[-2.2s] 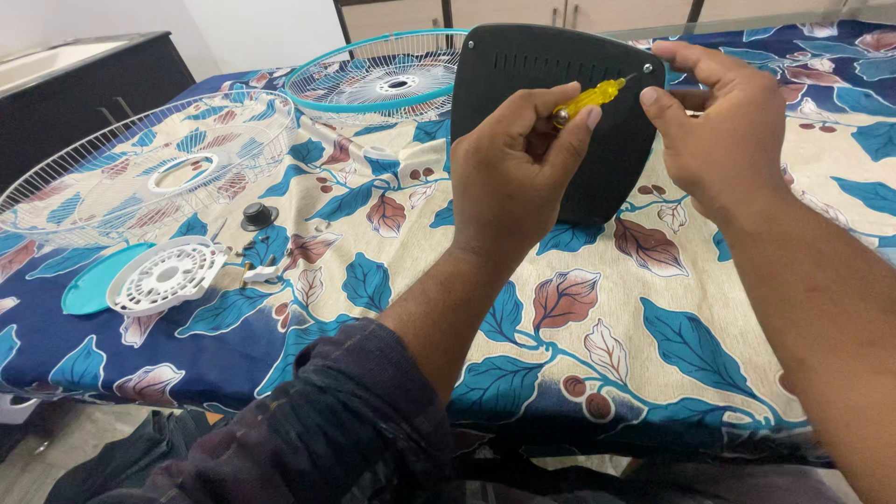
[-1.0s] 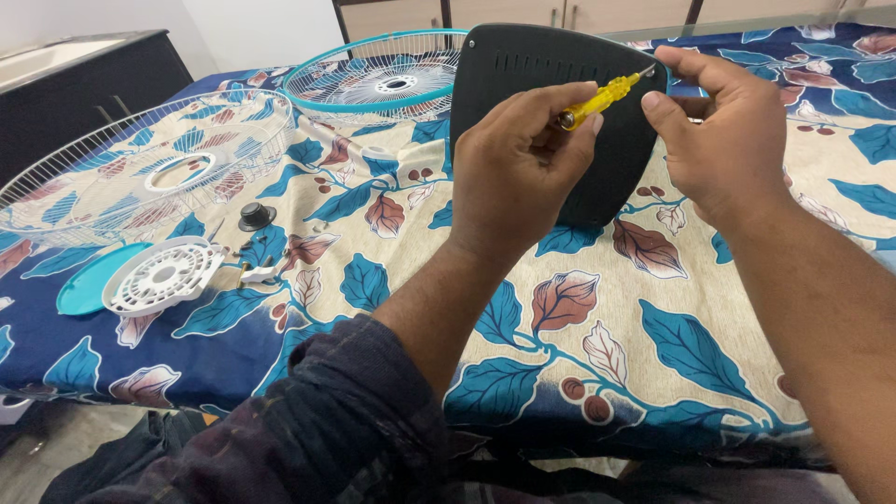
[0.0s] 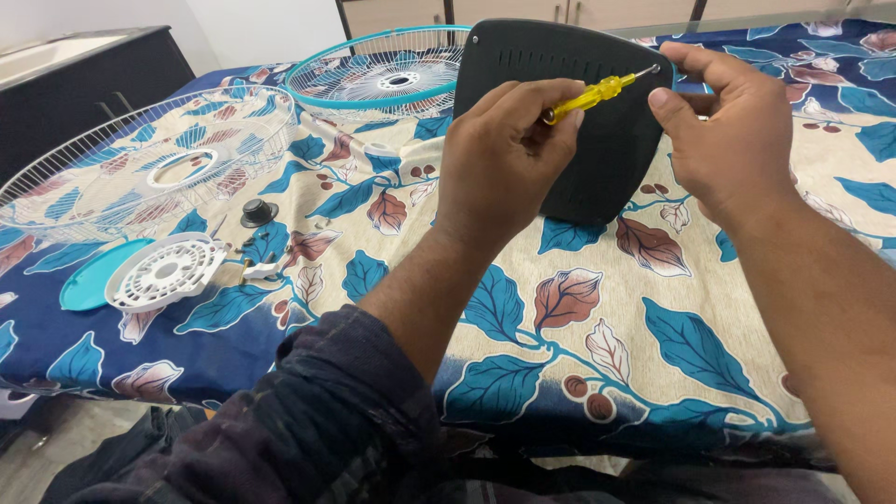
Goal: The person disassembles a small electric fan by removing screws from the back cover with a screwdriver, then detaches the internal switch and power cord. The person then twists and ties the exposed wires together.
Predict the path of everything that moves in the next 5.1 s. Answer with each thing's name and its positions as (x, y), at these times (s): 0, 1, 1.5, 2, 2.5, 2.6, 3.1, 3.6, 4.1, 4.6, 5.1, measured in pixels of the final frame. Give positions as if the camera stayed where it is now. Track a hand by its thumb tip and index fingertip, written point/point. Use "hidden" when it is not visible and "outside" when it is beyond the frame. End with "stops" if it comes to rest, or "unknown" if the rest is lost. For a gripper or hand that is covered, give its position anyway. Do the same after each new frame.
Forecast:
yellow screwdriver: (599, 92) (595, 98) (597, 131) (615, 125) (620, 114) (620, 115) (625, 117) (631, 118) (520, 125) (442, 174) (442, 174)
left hand: (577, 115)/(572, 88) (549, 78)/(563, 140) (562, 141)/(570, 168) (630, 144)/(597, 131) (609, 112)/(627, 126) (608, 118)/(624, 122) (663, 96)/(603, 82) (615, 116)/(627, 122) (492, 136)/(500, 139) (426, 171)/(432, 168) (425, 172)/(433, 169)
right hand: (654, 99)/(664, 52) (654, 103)/(662, 62) (641, 92)/(657, 77) (647, 88)/(665, 86) (647, 105)/(685, 70) (641, 101)/(678, 77) (668, 85)/(682, 92) (650, 91)/(685, 70) (667, 92)/(675, 94) (654, 78)/(667, 88) (664, 80)/(669, 77)

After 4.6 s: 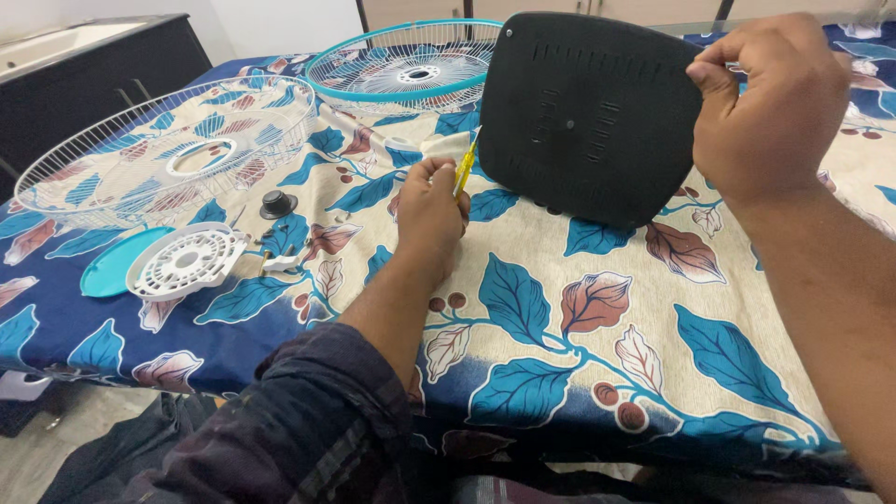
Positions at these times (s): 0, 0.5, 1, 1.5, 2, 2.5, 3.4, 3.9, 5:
yellow screwdriver: (465, 168) (465, 169) (467, 168) (494, 175) (506, 218) (517, 245) (517, 223) (578, 138) (744, 148)
left hand: (449, 165)/(455, 162) (448, 166)/(456, 163) (452, 166)/(458, 165) (490, 189)/(477, 179) (528, 223)/(518, 205) (536, 216)/(531, 208) (325, 212)/(323, 208) (414, 145)/(412, 146) (562, 215)/(552, 213)
right hand: (697, 71)/(711, 82) (709, 74)/(714, 71) (704, 78)/(710, 77) (684, 66)/(683, 80) (535, 215)/(533, 211) (540, 217)/(543, 212) (514, 256)/(523, 240) (578, 180)/(577, 144) (708, 161)/(714, 167)

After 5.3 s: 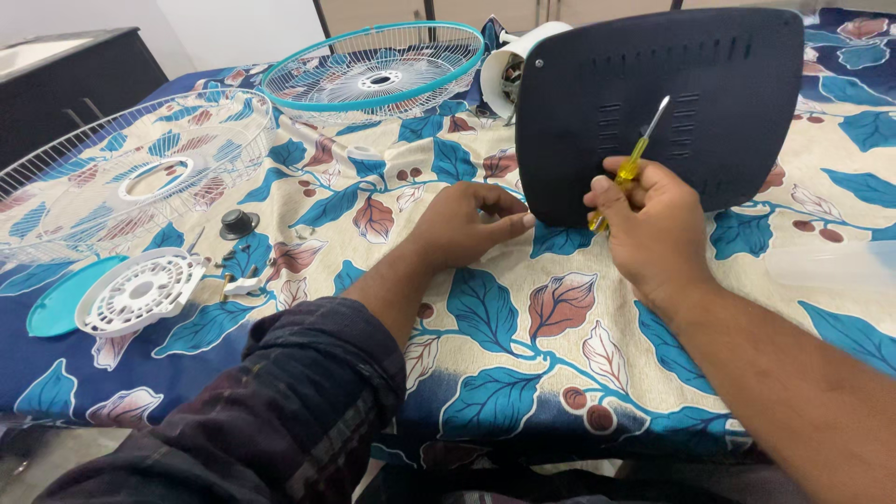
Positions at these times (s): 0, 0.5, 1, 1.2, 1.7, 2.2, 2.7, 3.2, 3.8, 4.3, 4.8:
yellow screwdriver: (633, 161) (552, 152) (531, 130) (535, 138) (541, 136) (563, 127) (557, 120) (545, 93) (550, 103) (554, 101) (568, 105)
left hand: (528, 225)/(520, 215) (506, 158)/(508, 146) (529, 88)/(540, 22) (534, 90)/(546, 24) (534, 93)/(546, 31) (530, 99)/(550, 36) (556, 154)/(527, 49) (545, 122)/(524, 50) (557, 132)/(529, 51) (559, 131)/(531, 50) (562, 124)/(531, 52)
right hand: (595, 177)/(597, 165) (558, 128)/(528, 144) (534, 106)/(510, 122) (538, 115)/(518, 137) (536, 111)/(526, 141) (539, 94)/(557, 116) (529, 69)/(535, 102) (567, 81)/(529, 98) (550, 61)/(542, 96) (555, 70)/(555, 100) (542, 74)/(563, 94)

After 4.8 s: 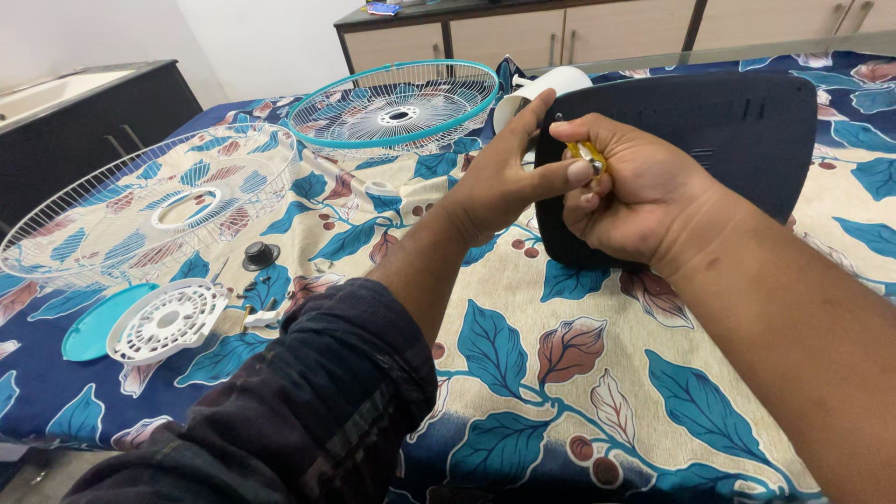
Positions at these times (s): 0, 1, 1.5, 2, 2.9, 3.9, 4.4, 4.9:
left hand: (579, 174)/(550, 98) (588, 186)/(555, 95) (582, 177)/(549, 100) (588, 186)/(552, 95) (593, 181)/(558, 99) (597, 175)/(560, 98) (603, 184)/(559, 96) (604, 188)/(551, 97)
right hand: (559, 123)/(581, 143) (570, 120)/(565, 145) (599, 121)/(553, 159) (572, 111)/(561, 142) (575, 117)/(583, 138) (597, 77)/(562, 137) (606, 96)/(578, 137) (601, 123)/(574, 141)

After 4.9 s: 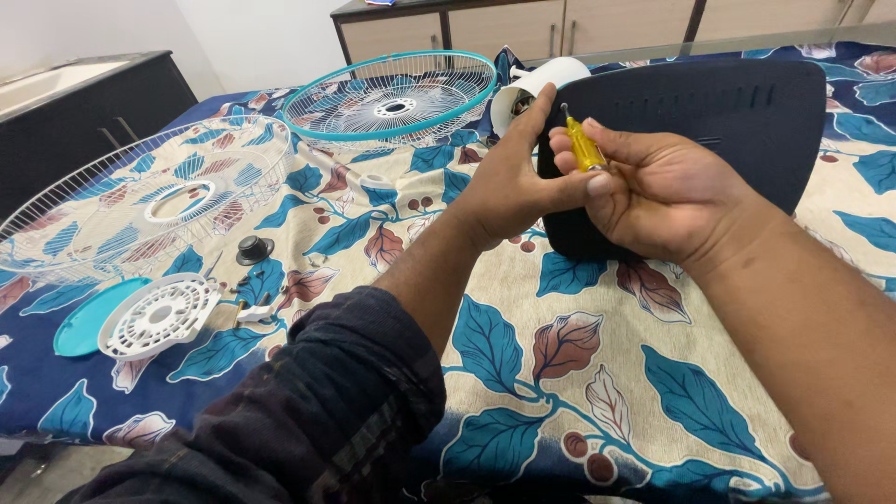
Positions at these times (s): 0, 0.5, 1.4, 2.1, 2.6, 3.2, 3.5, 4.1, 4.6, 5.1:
yellow screwdriver: (582, 146) (638, 168) (620, 236) (617, 243) (619, 240) (523, 288) (391, 283) (324, 258) (322, 260) (351, 265)
black vented base cover: (682, 151) (684, 155) (669, 163) (664, 164) stops
fan body with teal base and white motor: (679, 146) (682, 149) (670, 156) (665, 157) (575, 128) stops
left hand: (599, 186)/(546, 92) (586, 182)/(561, 79) (580, 89)/(563, 91) (572, 81)/(549, 97) (505, 94)/(498, 119) (302, 251)/(298, 240) (277, 264)/(273, 240) (289, 274)/(275, 222) (277, 273)/(269, 227) (281, 271)/(279, 234)
right hand: (596, 119)/(568, 137) (638, 162)/(616, 163) (610, 248)/(609, 240) (609, 250)/(609, 243) (608, 250)/(607, 239) (501, 318)/(521, 299) (384, 309)/(397, 289) (332, 270)/(318, 256) (322, 269)/(319, 257) (376, 266)/(354, 243)

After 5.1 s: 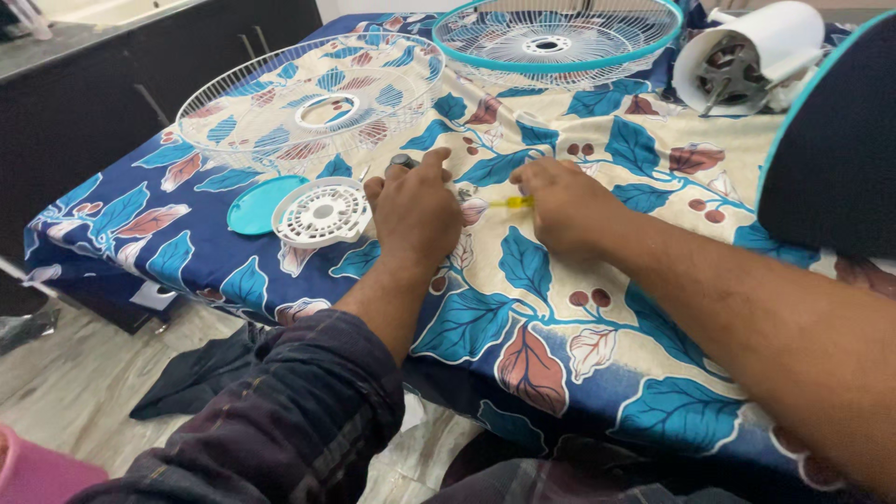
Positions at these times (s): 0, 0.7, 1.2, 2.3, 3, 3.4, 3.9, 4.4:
yellow screwdriver: (512, 202) (527, 220) stops
black vented base cover: (843, 154) (843, 154) (798, 136) (863, 154) (586, 170) (478, 164) (484, 144) (420, 144)
left hand: (445, 194)/(448, 155) (597, 155)/(586, 131) (742, 151)/(721, 148) (809, 166)/(791, 128) (461, 143)/(529, 163) (412, 171)/(428, 167) (424, 127)/(434, 131) (345, 126)/(350, 128)
right hand: (538, 208)/(516, 180) outside outside outside (751, 209)/(778, 188) (592, 206)/(624, 148) (583, 208)/(608, 162) (578, 141)/(591, 107)

